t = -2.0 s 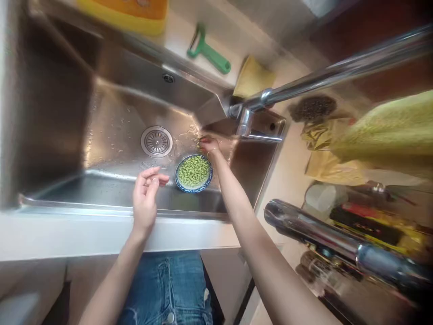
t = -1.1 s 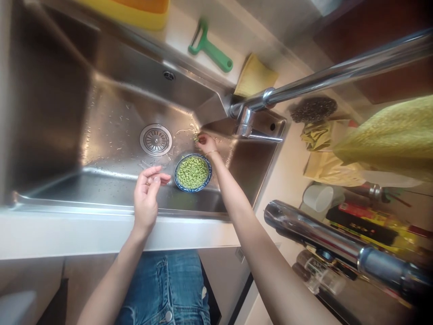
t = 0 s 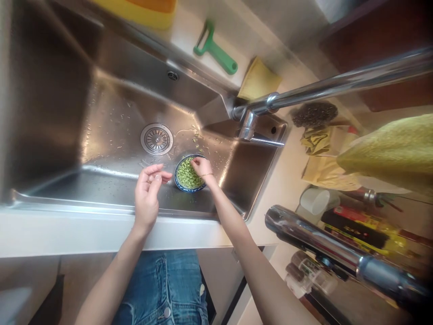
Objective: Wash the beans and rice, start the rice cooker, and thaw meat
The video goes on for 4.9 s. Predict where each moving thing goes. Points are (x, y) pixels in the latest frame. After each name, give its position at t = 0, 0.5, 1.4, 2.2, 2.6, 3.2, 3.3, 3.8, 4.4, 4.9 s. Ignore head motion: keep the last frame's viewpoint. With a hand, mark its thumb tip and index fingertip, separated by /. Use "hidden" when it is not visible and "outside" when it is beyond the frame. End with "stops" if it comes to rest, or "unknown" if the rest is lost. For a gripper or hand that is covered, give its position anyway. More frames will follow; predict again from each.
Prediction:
blue patterned bowl of green beans: (190, 174) (190, 174) (190, 174) (190, 174) (190, 174) (196, 174) (199, 175) (208, 175) stops
left hand: (160, 173)/(161, 167) (168, 167)/(168, 161) (175, 160)/(174, 156) (172, 158)/(174, 153) (169, 160)/(170, 156) (166, 161)/(167, 157) (168, 161)/(169, 157) (166, 161)/(168, 157) (163, 162)/(165, 158) (165, 165)/(167, 160)
right hand: (190, 162)/(190, 165) (194, 139)/(193, 134) (199, 149)/(198, 145) (213, 142)/(214, 144) (213, 143)/(212, 146) (209, 164)/(202, 158) (213, 166)/(206, 160) (208, 157)/(206, 154) (180, 163)/(178, 160) (188, 170)/(185, 170)

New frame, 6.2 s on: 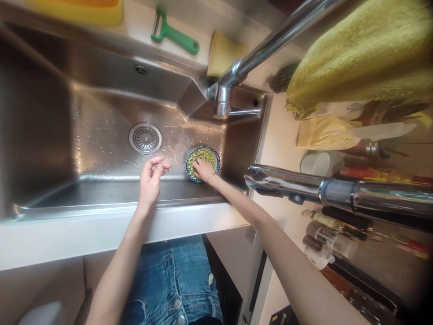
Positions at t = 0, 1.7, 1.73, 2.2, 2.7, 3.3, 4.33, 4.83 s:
left hand: (163, 163)/(163, 160) (166, 166)/(167, 161) (166, 166)/(167, 161) (167, 165)/(168, 161) (167, 166)/(167, 162) (167, 167)/(168, 163) (170, 170)/(171, 166) (168, 167)/(168, 163)
right hand: (195, 170)/(194, 162) (195, 164)/(195, 163) (194, 164)/(196, 164) (196, 171)/(197, 156) (196, 169)/(196, 162) (189, 169)/(191, 159) (194, 174)/(190, 162) (217, 166)/(214, 161)

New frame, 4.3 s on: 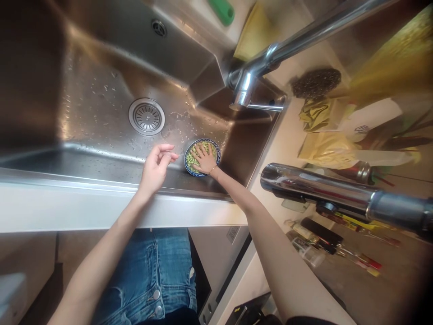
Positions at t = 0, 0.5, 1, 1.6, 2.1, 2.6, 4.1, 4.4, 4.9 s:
blue patterned bowl of green beans: (202, 157) (201, 157) (199, 154) (195, 148) (185, 156) (186, 158) (190, 169) (191, 169) (193, 166)
left hand: (171, 153)/(172, 149) (169, 149)/(170, 145) (165, 144)/(166, 140) (167, 151)/(169, 131) (167, 160)/(167, 129) (166, 161)/(166, 125) (170, 177)/(179, 143) (174, 178)/(183, 145) (181, 183)/(193, 149)
right hand: (191, 164)/(189, 151) (217, 160)/(214, 155) unknown

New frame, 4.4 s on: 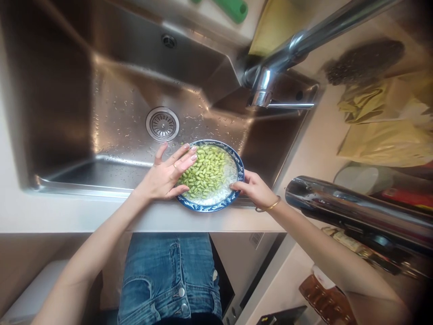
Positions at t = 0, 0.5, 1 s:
left hand: (190, 189)/(198, 157) (198, 193)/(208, 159) unknown

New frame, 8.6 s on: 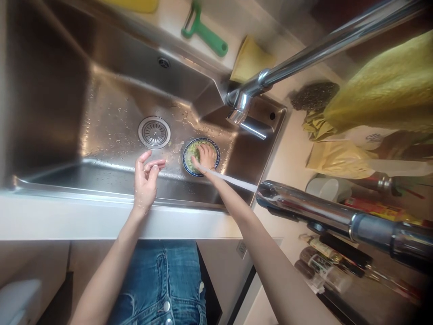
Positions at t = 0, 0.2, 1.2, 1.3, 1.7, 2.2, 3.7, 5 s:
left hand: (156, 165)/(150, 154) (160, 154)/(154, 142) (190, 155)/(195, 145) (188, 155)/(192, 144) (166, 163)/(165, 147) (163, 171)/(163, 155) (81, 271)/(72, 244) unknown
right hand: (193, 157)/(195, 147) (193, 158)/(194, 148) (229, 150)/(220, 144) (235, 145)/(224, 142) (216, 153)/(214, 150) (197, 156)/(200, 156) (146, 177)/(145, 167) unknown

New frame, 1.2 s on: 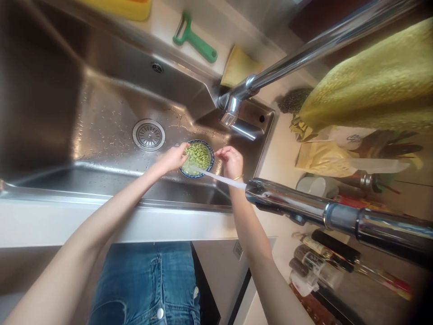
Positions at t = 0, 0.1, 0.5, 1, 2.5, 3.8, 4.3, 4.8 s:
left hand: (184, 157)/(189, 147) (183, 157)/(187, 146) (160, 164)/(159, 149) (157, 172)/(157, 157) (71, 273)/(62, 245) unknown
right hand: (222, 152)/(214, 146) (227, 147)/(217, 144) (210, 155)/(208, 152) (192, 158)/(195, 158) (140, 178)/(140, 169) unknown

